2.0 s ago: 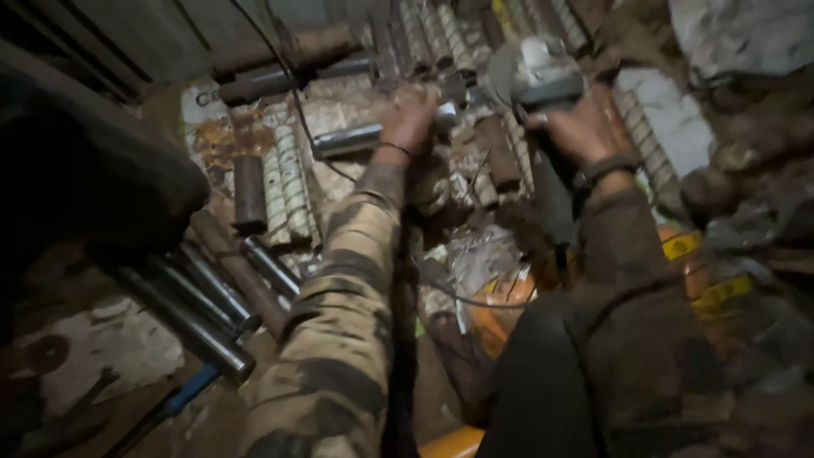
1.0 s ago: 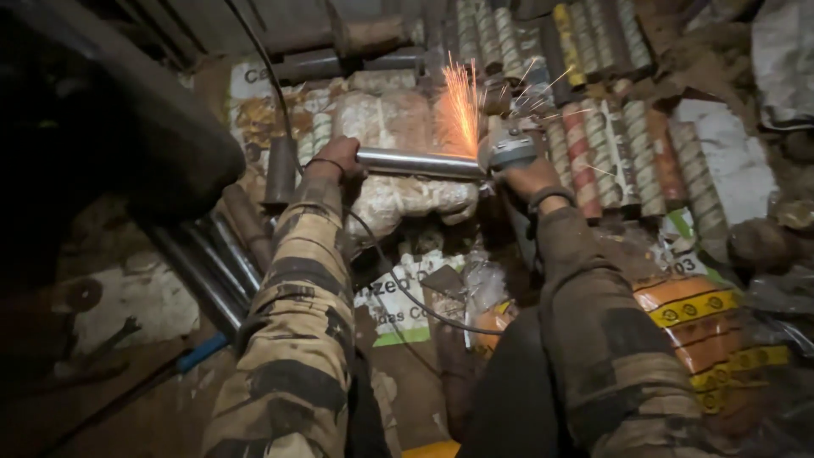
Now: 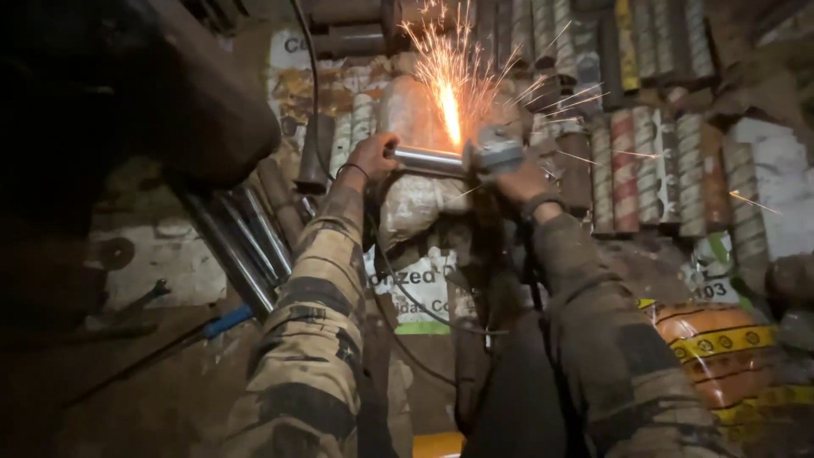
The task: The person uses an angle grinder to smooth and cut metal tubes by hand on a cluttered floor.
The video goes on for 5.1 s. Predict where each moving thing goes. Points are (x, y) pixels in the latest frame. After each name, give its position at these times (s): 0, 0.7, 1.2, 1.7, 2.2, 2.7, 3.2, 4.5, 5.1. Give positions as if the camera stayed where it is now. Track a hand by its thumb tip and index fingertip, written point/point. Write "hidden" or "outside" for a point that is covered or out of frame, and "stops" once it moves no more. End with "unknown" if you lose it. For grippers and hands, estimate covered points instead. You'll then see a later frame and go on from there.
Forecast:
shiny steel cylinder with end holes: (460, 164) (483, 171) (486, 168) (479, 154) (458, 150) (471, 148) (467, 144) (469, 149) (470, 150)
corded angle grinder: (502, 182) (518, 178) (581, 192) (575, 194) (543, 191) (470, 185) (552, 187) (612, 217) (627, 228)
left hand: (397, 164)/(397, 144) (442, 181)/(432, 151) (455, 181)/(451, 154) (423, 169)/(419, 142) (399, 154)/(393, 142) (395, 141)/(393, 138) (392, 139)/(395, 131) (510, 178)/(505, 132) (542, 190)/(554, 168)
right hand: (487, 181)/(505, 172) (508, 167)/(524, 171) (572, 185)/(593, 193) (552, 188)/(595, 163) (525, 178)/(547, 164) (449, 188)/(482, 172) (539, 180)/(558, 163) (616, 199)/(639, 201) (628, 209)/(657, 220)

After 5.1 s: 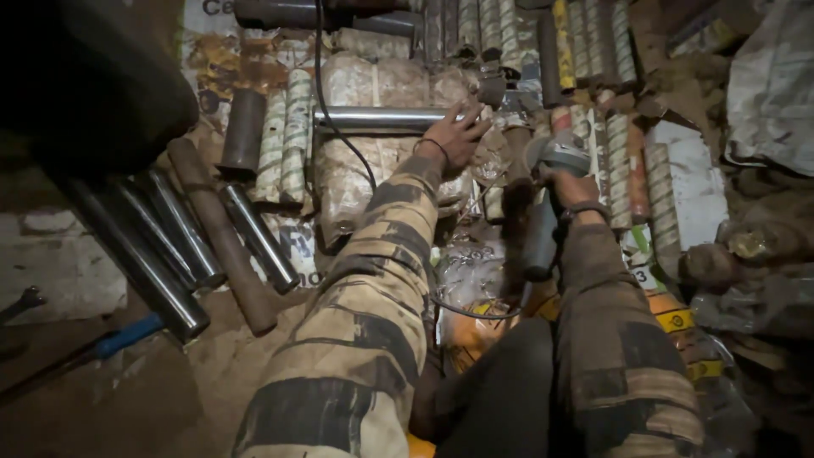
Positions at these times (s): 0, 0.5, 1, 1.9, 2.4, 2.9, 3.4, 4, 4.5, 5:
shiny steel cylinder with end holes: (396, 120) (407, 126) (398, 126) (355, 137) (354, 135) (350, 137) (374, 128) (404, 138) (408, 135) (408, 132)
corded angle grinder: (551, 195) (560, 202) (554, 193) (554, 176) (544, 167) (520, 160) (475, 152) (484, 166) (457, 156) (431, 161)
left hand: (469, 159)/(480, 137) (385, 142)/(381, 111) (325, 139)/(325, 112) (297, 168)/(295, 148) (371, 149)/(348, 120) (365, 149)/(353, 119) (319, 169)/(326, 138) (363, 143)/(371, 131) (343, 154)/(354, 134) (341, 147)/(341, 133)
right hand: (550, 175)/(576, 186) (558, 183)/(580, 190) (552, 170)/(577, 181) (550, 159)/(565, 167) (538, 146)/(548, 156) (501, 159)/(528, 150) (460, 155)/(482, 146) (471, 161)/(491, 150) (449, 152)/(471, 136) (420, 162)/(441, 141)

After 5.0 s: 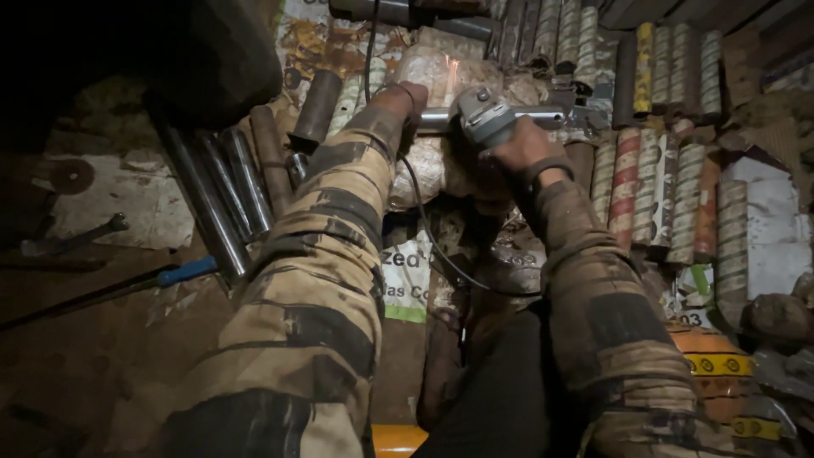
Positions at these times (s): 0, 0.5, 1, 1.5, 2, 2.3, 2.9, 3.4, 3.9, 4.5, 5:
shiny steel cylinder with end holes: (483, 118) (483, 121) (481, 113) (484, 115) (496, 108) (507, 106) (507, 106) (507, 106) (498, 92) (487, 99) (492, 89)
corded angle grinder: (500, 150) (497, 148) (561, 163) (568, 168) (608, 172) (624, 149) (566, 167) (514, 235) (471, 241) (459, 247) (459, 247)
left hand: (411, 124)/(413, 112) (404, 136)/(410, 117) (420, 108)/(432, 93) (424, 107)/(432, 94) (472, 114)/(486, 86) (625, 184)/(610, 153) (567, 217)/(558, 168) (506, 275)/(501, 240) (461, 262)/(466, 227) (465, 169)/(460, 177) (437, 52)/(414, 52)
right hand: (490, 149)/(514, 133) (483, 148)/(509, 134) (557, 152)/(570, 152) (557, 161)/(578, 166) (616, 155)/(609, 152) (651, 137)/(636, 129) (642, 199)/(640, 201) (667, 179)/(674, 176) (571, 109)/(574, 76) (558, 115)/(567, 100) (569, 92)/(568, 96)

